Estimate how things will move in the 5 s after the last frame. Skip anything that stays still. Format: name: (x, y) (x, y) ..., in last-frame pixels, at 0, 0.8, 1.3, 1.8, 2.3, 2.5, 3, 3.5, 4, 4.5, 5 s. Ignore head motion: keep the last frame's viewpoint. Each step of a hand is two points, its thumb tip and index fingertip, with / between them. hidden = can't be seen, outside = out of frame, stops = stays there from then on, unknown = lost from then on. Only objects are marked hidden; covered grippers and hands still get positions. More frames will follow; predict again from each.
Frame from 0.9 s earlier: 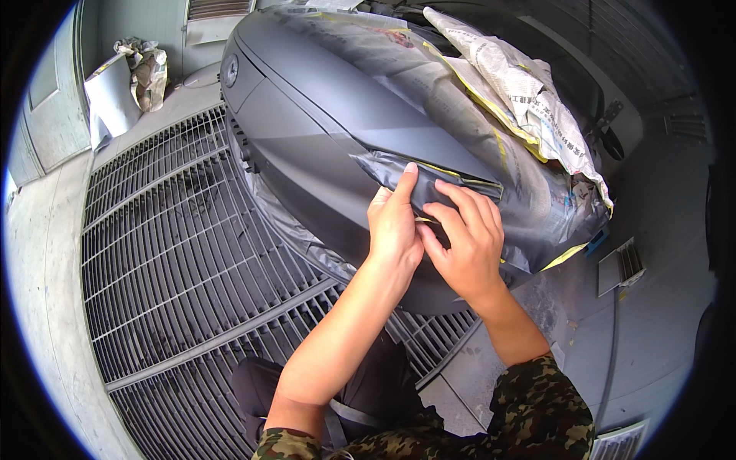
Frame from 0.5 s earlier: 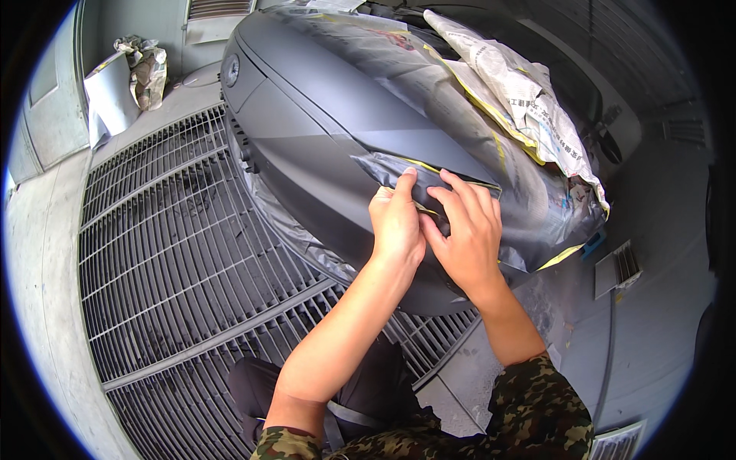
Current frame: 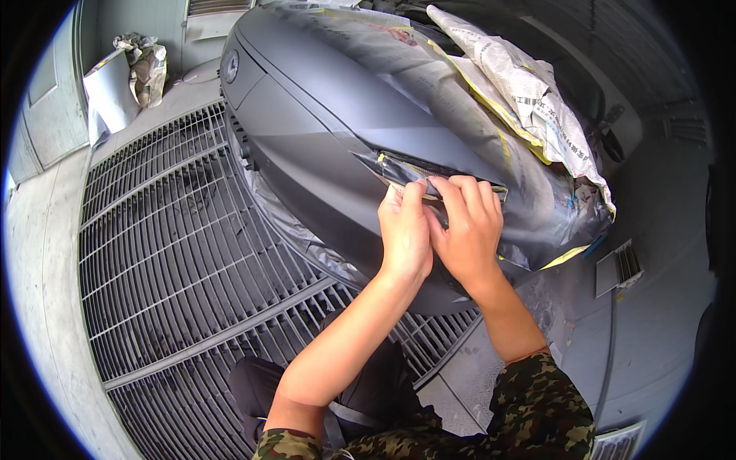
masking newspaper with yellow tape: (430, 187) (424, 194) (431, 206) (475, 225) (483, 225) (487, 226) (540, 191) (552, 173) (532, 177) stops
left hand: (417, 178)/(422, 180) (396, 173)/(416, 178) (380, 165)/(399, 169) (381, 160)/(401, 165) (373, 170)/(383, 170) (387, 182)/(406, 187) (426, 227)/(431, 224) (511, 220)/(542, 200) (515, 208)/(529, 196) (513, 205)/(527, 197) (516, 205)/(523, 201)
right hand: (426, 210)/(435, 178) (435, 209)/(432, 194) (439, 218)/(435, 201) (466, 241)/(466, 227) (477, 242)/(482, 235) (484, 240)/(490, 236) (541, 183)/(540, 189) (571, 175)/(564, 137) (530, 246)/(542, 239) (526, 235)/(543, 231) (533, 226)/(546, 221)

